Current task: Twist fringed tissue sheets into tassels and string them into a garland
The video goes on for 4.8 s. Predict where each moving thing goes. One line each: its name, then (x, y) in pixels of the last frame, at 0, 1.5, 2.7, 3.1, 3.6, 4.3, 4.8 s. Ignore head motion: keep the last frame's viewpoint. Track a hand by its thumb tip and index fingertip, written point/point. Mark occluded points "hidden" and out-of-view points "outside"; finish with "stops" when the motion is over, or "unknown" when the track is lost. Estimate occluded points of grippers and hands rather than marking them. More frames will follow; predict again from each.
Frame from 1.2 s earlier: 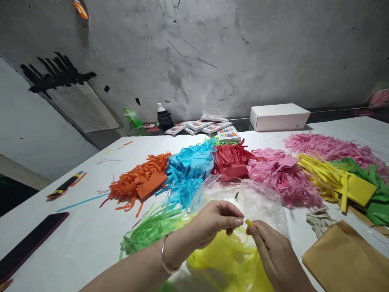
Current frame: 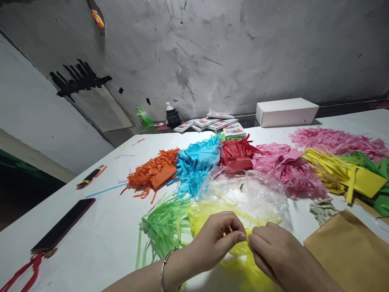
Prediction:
yellow fringed tissue sheet: (244, 255) (241, 263) outside outside outside outside (230, 286)
left hand: (249, 236)/(244, 243) (235, 231)/(233, 240) outside/(226, 288) outside outside outside (214, 274)/(210, 288)
right hand: (254, 241)/(258, 259) (244, 241)/(242, 251) outside outside outside/(265, 287) outside (249, 279)/outside

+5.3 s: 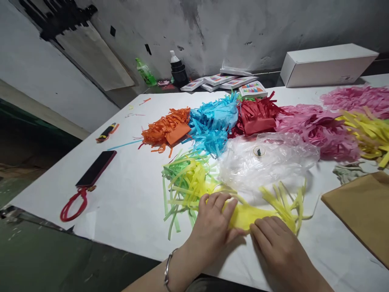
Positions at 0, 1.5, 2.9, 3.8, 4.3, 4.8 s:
yellow fringed tissue sheet: (246, 217) (244, 236) (250, 240) (257, 239) (264, 250) (262, 206)
left hand: (242, 221)/(236, 210) (235, 229)/(234, 240) (238, 234)/(238, 241) (251, 238)/(258, 243) (286, 237)/(264, 228) (253, 175)/(258, 168)
right hand: (258, 234)/(248, 232) (263, 243)/(251, 244) (279, 250)/(262, 251) (271, 249)/(255, 243) (276, 236)/(268, 226) (281, 190)/(272, 202)

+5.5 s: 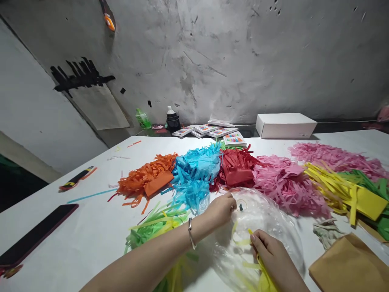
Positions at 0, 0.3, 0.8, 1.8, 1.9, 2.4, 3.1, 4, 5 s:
yellow fringed tissue sheet: (260, 272) (260, 275) outside outside outside outside outside hidden hidden
stack of pink fringed tissue: (287, 183) (287, 183) (287, 183) (287, 183) (287, 183) (287, 183) (287, 183) (289, 175) (306, 207)
left hand: (229, 209)/(237, 210) (233, 213)/(237, 218) (241, 223)/(241, 227) (239, 278)/(244, 281) (238, 277)/(241, 276) (239, 282)/(239, 288) (171, 257)/(179, 259) (297, 156)/(292, 153) (322, 191)/(314, 184)
right hand: (249, 232)/(254, 252) (250, 234)/(254, 254) (253, 248)/(253, 264) (243, 282)/outside (242, 283)/outside (237, 290)/outside outside/(228, 272) (327, 209)/(318, 212) (312, 191)/(310, 189)

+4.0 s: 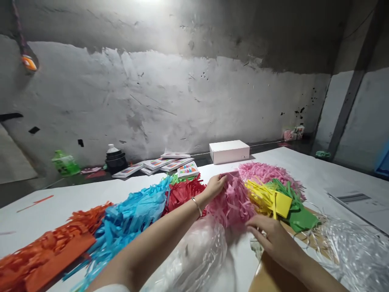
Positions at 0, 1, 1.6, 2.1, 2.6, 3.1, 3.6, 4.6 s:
stack of pink fringed tissue: (232, 199) (237, 230) (235, 235) (235, 236) stops
left hand: (232, 180)/(230, 178) (236, 210)/(236, 204) (234, 211)/(225, 219) (235, 214)/(225, 223) (235, 214)/(225, 224) (235, 215)/(225, 225) (236, 216)/(225, 225) (237, 217)/(228, 226)
right hand: (248, 226)/(244, 231) (235, 212)/(234, 210) (237, 212)/(236, 221) (233, 214)/(238, 222) (235, 212)/(237, 221) (233, 213)/(238, 220) (235, 212)/(238, 218) (238, 214)/(242, 221)

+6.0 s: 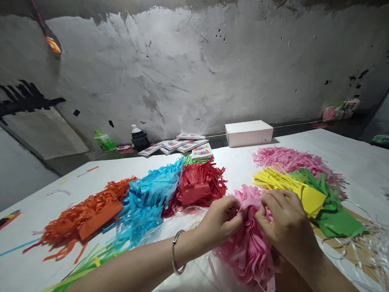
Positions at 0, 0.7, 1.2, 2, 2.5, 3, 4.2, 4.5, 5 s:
stack of pink fringed tissue: (248, 235) (247, 233) (246, 233) (245, 236) (244, 237) (246, 233) (243, 187) (243, 178) (243, 178)
pink fringed tissue sheet: hidden hidden hidden hidden hidden hidden (332, 192) (304, 180) (255, 271)
left hand: (242, 215)/(239, 220) (242, 210)/(237, 214) (242, 210)/(237, 215) (251, 217)/(240, 213) (243, 219)/(242, 217) (241, 214)/(246, 212) unknown
right hand: (263, 207)/(260, 210) (261, 207)/(253, 202) (248, 211)/(249, 215) (252, 212)/(252, 219) (254, 210)/(249, 198) (261, 204)/(258, 210) (364, 177)/(355, 185) (325, 190)/(307, 181) (296, 260)/(279, 254)

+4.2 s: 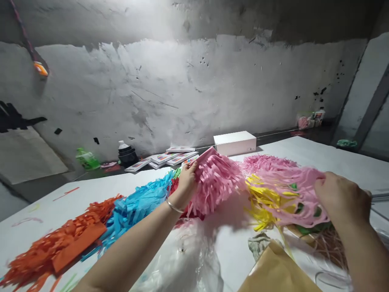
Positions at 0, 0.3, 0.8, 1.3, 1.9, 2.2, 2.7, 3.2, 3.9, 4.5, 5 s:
green and yellow tassel bunch: (76, 282) (76, 282) (76, 282) (76, 282) outside outside stops
stack of pink fringed tissue: (230, 196) (229, 187) stops
pink fringed tissue sheet: (299, 193) (271, 184) (223, 263) outside outside outside outside outside outside outside outside
clear plastic bag: (185, 260) (185, 260) (185, 260) (194, 266) stops
right hand: (318, 178)/(315, 185) (286, 191)/(273, 185) (252, 248)/(239, 245) outside outside outside outside outside outside outside outside

